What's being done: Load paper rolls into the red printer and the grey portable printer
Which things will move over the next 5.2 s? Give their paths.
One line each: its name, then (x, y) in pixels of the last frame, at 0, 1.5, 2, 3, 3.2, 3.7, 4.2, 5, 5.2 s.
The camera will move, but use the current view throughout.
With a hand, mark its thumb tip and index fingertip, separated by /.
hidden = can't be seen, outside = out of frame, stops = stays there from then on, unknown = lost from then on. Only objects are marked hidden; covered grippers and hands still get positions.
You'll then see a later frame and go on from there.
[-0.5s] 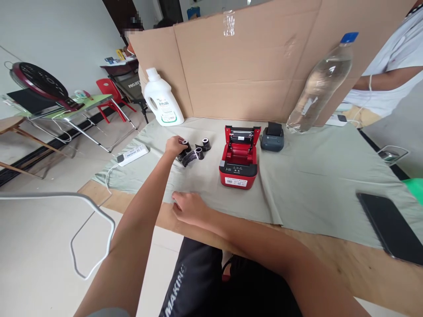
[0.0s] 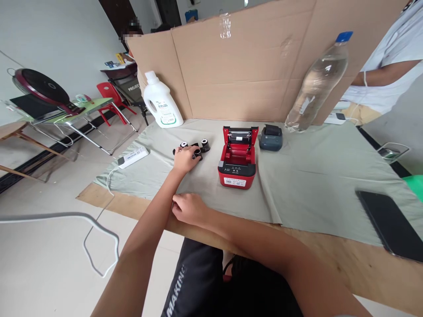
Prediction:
black paper roll with white core: (197, 154) (238, 154) (235, 156) (232, 157) (231, 157) hidden hidden hidden hidden
left hand: (199, 156)/(200, 150) (229, 136)/(231, 128) (227, 136)/(230, 128) (224, 136)/(232, 135) (223, 141)/(230, 145) (227, 156)/(233, 150) (230, 159)/(232, 161) (231, 159)/(234, 162) (232, 155)/(235, 158)
right hand: (176, 204)/(177, 208) (241, 155)/(238, 154) (243, 157)/(237, 157) (242, 160)/(241, 166) (244, 161)/(240, 168) (254, 150)/(245, 149) (253, 156)/(247, 151) stops

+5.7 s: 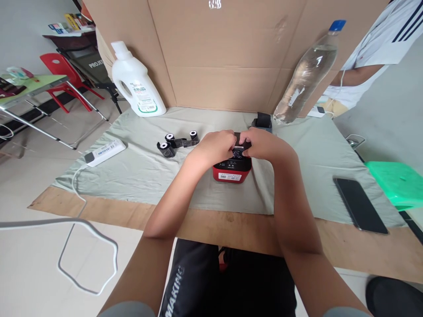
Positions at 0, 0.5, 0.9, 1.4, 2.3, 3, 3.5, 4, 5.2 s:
left hand: (226, 151)/(230, 151) (227, 152)/(231, 153) (226, 151)/(231, 154) (225, 149)/(237, 149) (226, 148)/(236, 148) (227, 150)/(234, 150) (218, 145)/(225, 141) (219, 154)/(211, 153) (218, 153)/(220, 144)

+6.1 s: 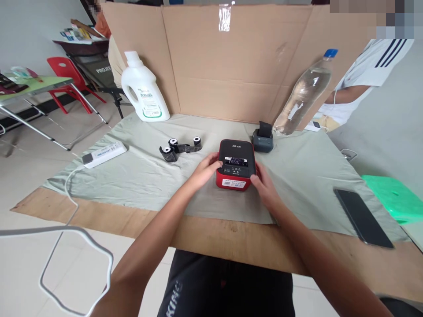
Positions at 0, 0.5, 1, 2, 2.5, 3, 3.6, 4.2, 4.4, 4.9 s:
red printer: (235, 165) (238, 136) (236, 135) stops
grey portable printer: (262, 141) (262, 141) (263, 135) (244, 172) stops
left hand: (222, 162)/(225, 153) (228, 140)/(230, 134) unknown
right hand: (247, 173)/(249, 158) (241, 154)/(249, 134) (246, 141)/(252, 130) (233, 184)/(258, 168) stops

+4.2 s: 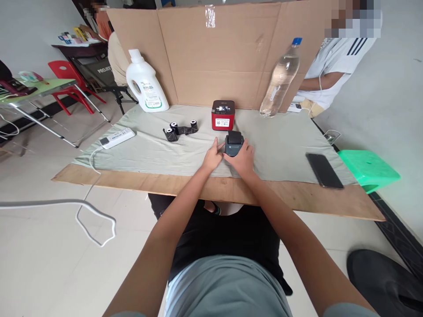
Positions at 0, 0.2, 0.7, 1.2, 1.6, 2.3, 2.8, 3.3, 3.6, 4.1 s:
left hand: (220, 155)/(217, 135) (220, 155)/(214, 134) (223, 152)/(213, 132) (221, 157)/(221, 140) (221, 156)/(222, 141) (223, 154)/(226, 139) (226, 149)/(227, 135) (226, 135)/(226, 123) (226, 137)/(229, 126) (231, 140)/(233, 138)

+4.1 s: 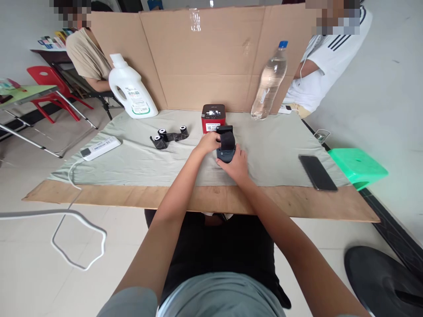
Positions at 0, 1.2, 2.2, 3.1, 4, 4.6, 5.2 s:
black paper roll with white core: (226, 141) (208, 141) (214, 142) (217, 146) (215, 148) (216, 148) (214, 145)
left hand: (222, 145)/(225, 143) (205, 144)/(207, 136) (213, 147)/(211, 139) (213, 144)/(213, 140) (218, 159)/(216, 141) (223, 159)/(220, 137) (221, 152)/(212, 147)
right hand: (218, 160)/(236, 144) (228, 145)/(229, 138) (218, 147)/(218, 138) (217, 148)/(218, 140) (219, 149)/(221, 139) (221, 148)/(224, 139) (216, 147)/(219, 145)

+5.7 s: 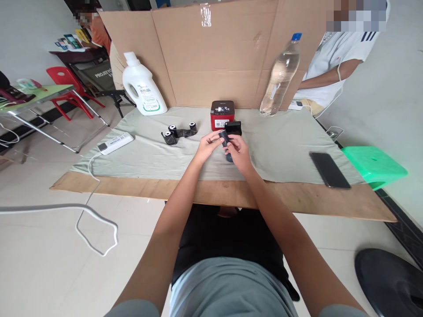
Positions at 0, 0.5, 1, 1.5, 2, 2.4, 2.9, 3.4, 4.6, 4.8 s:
black paper roll with white core: (193, 128) (193, 128) (193, 128) (193, 128) (194, 124) (195, 100) (228, 131) (236, 138) stops
black paper roll with white core: (224, 137) (186, 132) (188, 135) stops
left hand: (225, 139)/(223, 131) (191, 136)/(187, 130) (190, 140)/(187, 137) (187, 142)/(185, 138) (190, 125)/(194, 121) (187, 99)/(186, 99) (228, 137)/(222, 143) (233, 144)/(231, 145) (233, 153)/(238, 152) (234, 153)/(239, 152)
right hand: (227, 141)/(227, 138) (225, 143)/(225, 140) (222, 146)/(223, 142) (223, 147)/(223, 142) (221, 148)/(220, 144) (221, 148)/(219, 143) (229, 138)/(225, 138) (234, 137)/(232, 133) stops

